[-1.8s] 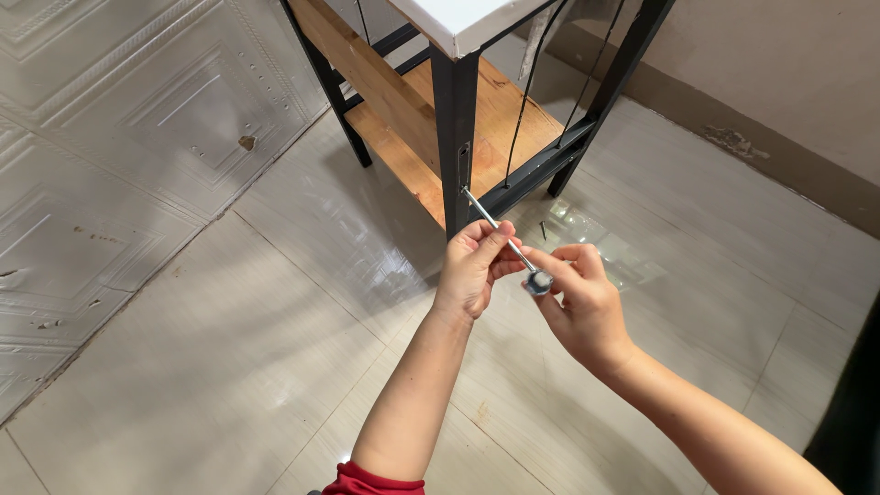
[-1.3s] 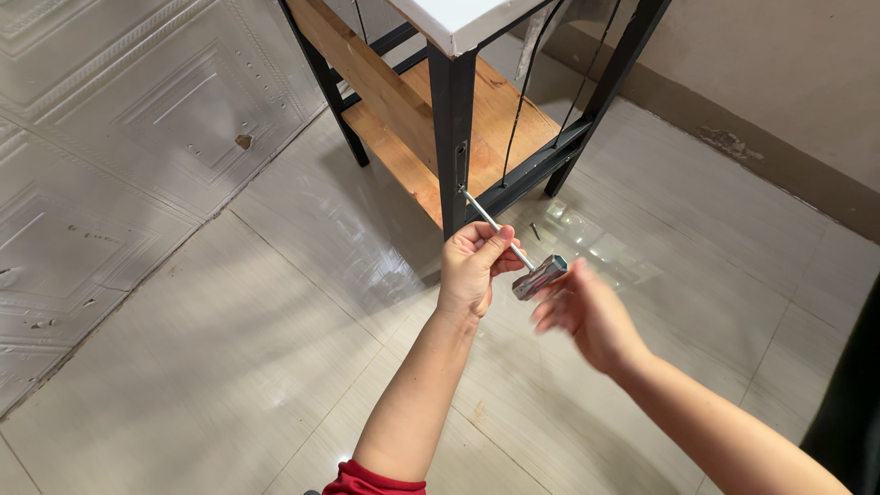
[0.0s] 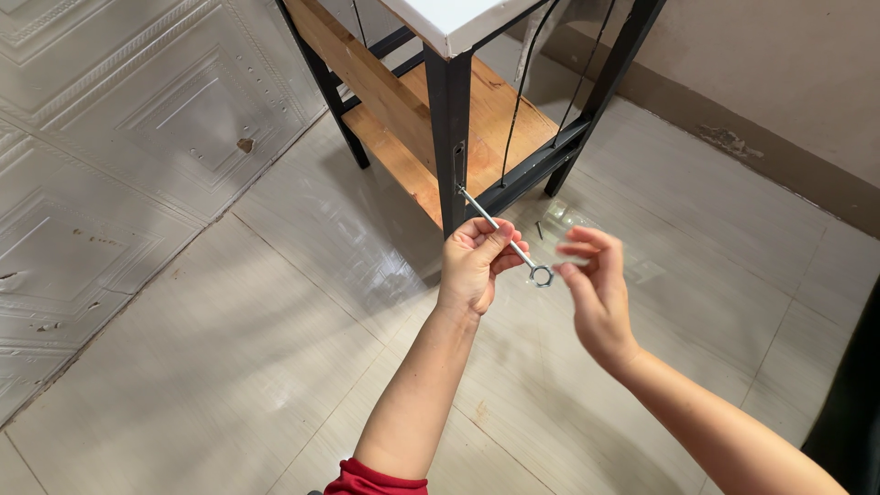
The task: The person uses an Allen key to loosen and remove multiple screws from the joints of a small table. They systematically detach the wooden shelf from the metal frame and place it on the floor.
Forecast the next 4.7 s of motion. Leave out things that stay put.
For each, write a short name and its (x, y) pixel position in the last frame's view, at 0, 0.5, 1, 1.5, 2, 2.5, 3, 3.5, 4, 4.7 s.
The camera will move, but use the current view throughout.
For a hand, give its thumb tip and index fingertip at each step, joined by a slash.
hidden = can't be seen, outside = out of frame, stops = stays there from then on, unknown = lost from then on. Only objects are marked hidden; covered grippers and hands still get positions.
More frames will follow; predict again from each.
silver T-handle socket wrench: (518, 250) (520, 252) (519, 249) (524, 248) (520, 254) (522, 249) (523, 250) (524, 254) (470, 276) (465, 275)
left hand: (506, 223)/(506, 226) (503, 224)/(511, 216) (504, 224)/(502, 229) (503, 224)/(510, 218) (515, 228)/(509, 229) (510, 228)/(512, 207) (517, 225)/(512, 214) (512, 234)/(507, 225) (459, 251)/(463, 238) (457, 253)/(461, 240)
right hand: (568, 269)/(575, 237) (532, 291)/(533, 257) (573, 276)/(527, 269) (573, 270)/(544, 261) (568, 280)/(516, 271) (578, 259)/(543, 271) (541, 291)/(541, 270) (587, 258)/(561, 248) (487, 182)/(466, 208) (475, 204)/(485, 207)

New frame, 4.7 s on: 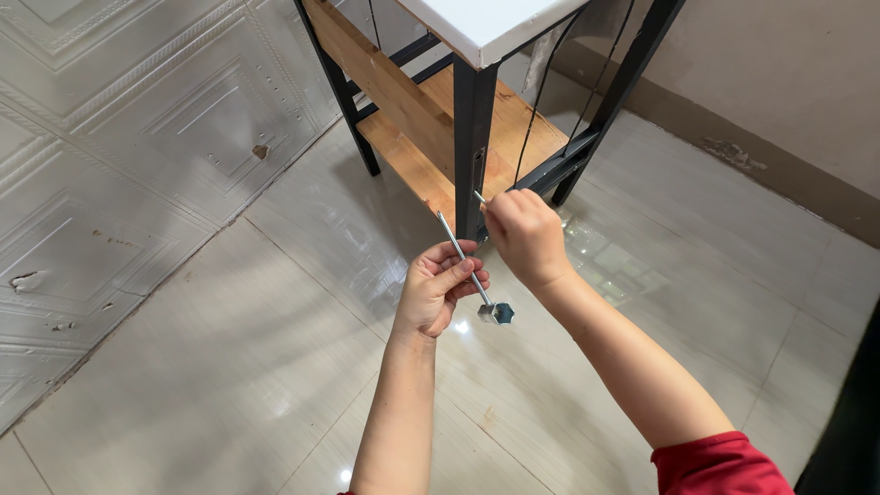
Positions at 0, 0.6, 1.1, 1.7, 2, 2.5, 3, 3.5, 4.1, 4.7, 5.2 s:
silver T-handle socket wrench: (476, 281) (501, 291) (522, 313) (522, 317) (522, 299) (514, 285) stops
long metal screw: (480, 197) (553, 245) (555, 255) (545, 245) stops
left hand: (469, 258)/(472, 246) (494, 269)/(496, 258) (521, 294)/(517, 289) (522, 300)/(516, 293) (515, 284)/(509, 279) (508, 269)/(503, 267) stops
right hand: (486, 210)/(496, 214) (558, 257)/(570, 261) (562, 255)/(570, 254) (561, 259)/(572, 245) (573, 279)/(544, 281) (533, 296)/(527, 285) (531, 294)/(527, 283) (531, 292)/(527, 279) (532, 293)/(527, 280) (532, 293)/(528, 280) (538, 289)/(525, 282)

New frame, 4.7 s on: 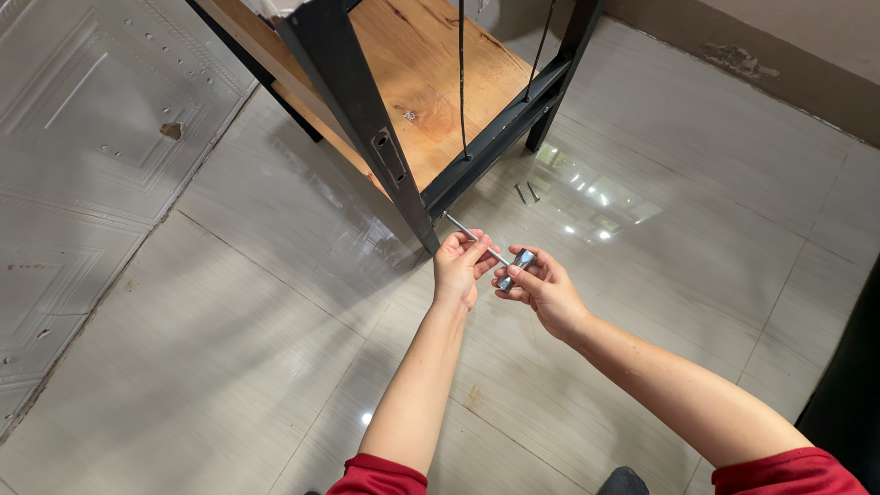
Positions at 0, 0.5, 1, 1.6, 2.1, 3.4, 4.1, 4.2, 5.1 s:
left hand: (484, 237)/(478, 235) (484, 235)/(476, 238) (485, 233)/(474, 241) (484, 230)/(474, 238) (481, 228)/(477, 233) (472, 228)/(475, 231) (469, 228)/(474, 228) (470, 228)/(477, 227) (477, 228)/(479, 229)
right hand: (514, 267)/(510, 249) (520, 262)/(507, 251) (525, 257)/(502, 257) (499, 279)/(505, 267) (537, 261)/(523, 228) (499, 271)/(500, 245) (513, 273)/(517, 257) (515, 278)/(516, 256) (522, 276)/(532, 257)

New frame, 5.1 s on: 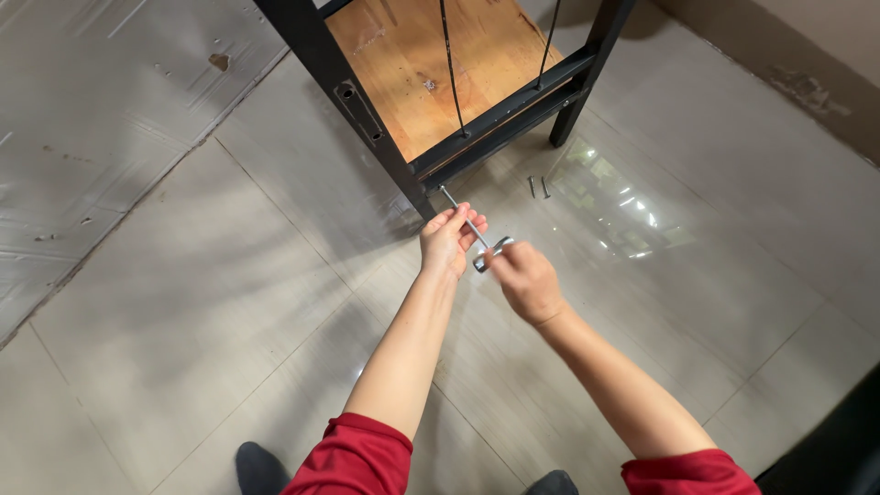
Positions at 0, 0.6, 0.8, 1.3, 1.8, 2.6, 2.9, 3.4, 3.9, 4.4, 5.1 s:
silver T-handle socket wrench: (478, 237) (474, 239) (479, 242) (482, 242) (479, 239) (476, 241) (472, 241) (476, 247) (479, 245) (480, 248) (500, 256)
left hand: (464, 207)/(466, 209) (455, 210)/(465, 209) (456, 213)/(468, 208) (466, 215)/(470, 214) (462, 215)/(470, 207) (462, 215)/(465, 201) (458, 213)/(465, 200) (454, 211)/(463, 200) (455, 209)/(459, 197) (441, 191)/(446, 194) (442, 192)/(448, 192)
right hand: (488, 261)/(501, 245) (501, 251)/(477, 263) (483, 258)/(497, 242) (523, 258)/(530, 239) (529, 239)/(500, 255) (502, 245)/(486, 244) (474, 275)/(482, 246) (481, 276)/(478, 253) (512, 251)/(504, 237) (499, 277)/(474, 267) (515, 284)/(509, 270)

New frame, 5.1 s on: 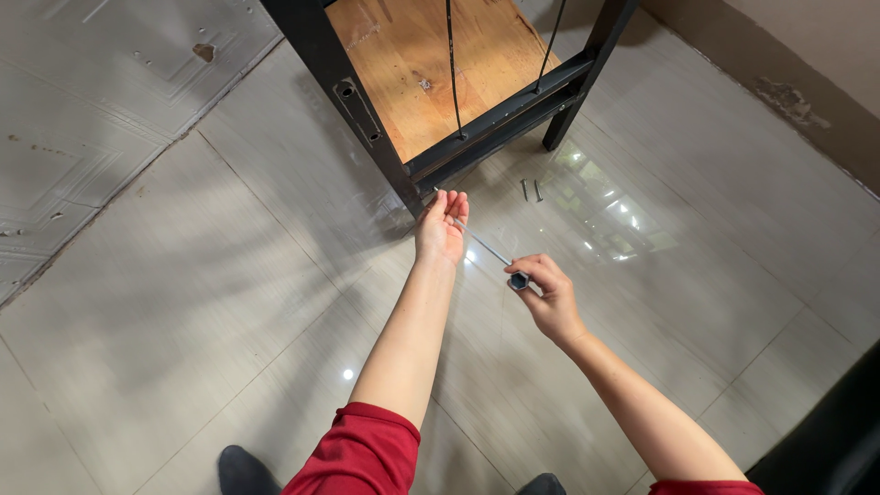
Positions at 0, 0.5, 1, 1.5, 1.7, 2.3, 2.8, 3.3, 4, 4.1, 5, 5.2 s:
silver T-handle socket wrench: (499, 257) (535, 247) (592, 243) (607, 241) (608, 242) (695, 291) (696, 304) (600, 231) (555, 216) stops
long metal screw: (538, 190) (538, 190) (538, 190) (538, 190) (535, 188) (616, 226) (707, 269) stops
long metal screw: (437, 191) (445, 196) (524, 213) (549, 193) (571, 204) (641, 241) (707, 276) stops
left hand: (439, 192)/(446, 192) (448, 205)/(457, 202) (516, 227)/(513, 228) (534, 206)/(513, 198) (542, 206)/(531, 177) (656, 297)/(669, 279) (619, 254)/(614, 228) (483, 125)/(490, 118) (499, 169)/(503, 168) (520, 176)/(524, 171) (533, 169)/(532, 163) (533, 168)/(532, 164)
right hand: (514, 285)/(508, 271) (546, 271)/(546, 259) (592, 261)/(598, 253) (606, 260)/(612, 254) (609, 259)/(614, 252) (681, 304)/(692, 300) (682, 316)/(694, 315) (590, 250)/(602, 246) (550, 238)/(559, 235) (550, 236)/(558, 235) (557, 231)/(566, 227) (557, 229)/(566, 225)

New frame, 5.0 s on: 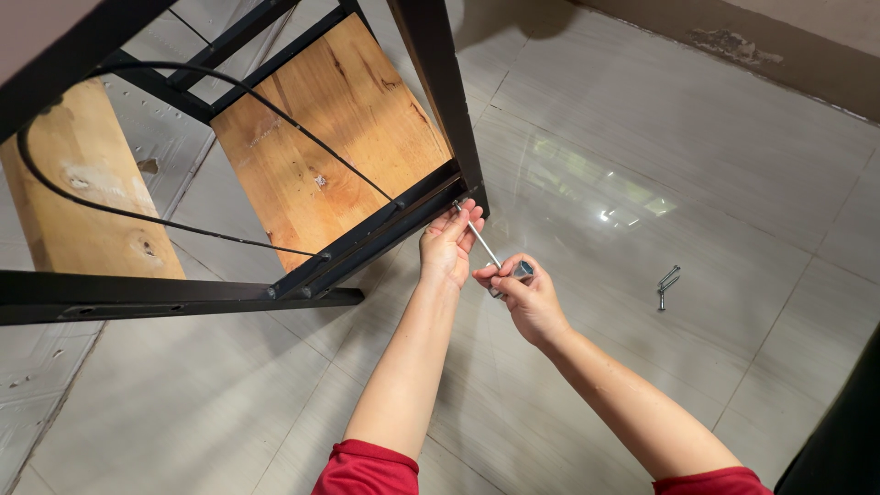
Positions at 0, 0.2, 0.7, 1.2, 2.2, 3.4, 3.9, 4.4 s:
left hand: (464, 211)/(464, 203) (464, 210)/(464, 204) (464, 210)/(472, 208) (473, 216)/(474, 219) (472, 217)/(475, 218) (479, 220)/(478, 218) (475, 217)/(479, 217) (469, 220)/(481, 210)
right hand: (499, 278)/(505, 272) (498, 276)/(505, 270) (493, 280)/(499, 271) (504, 279)/(502, 276) (523, 282)/(526, 251) (501, 287)/(500, 282) (533, 279)/(491, 298) (499, 287)/(496, 274)

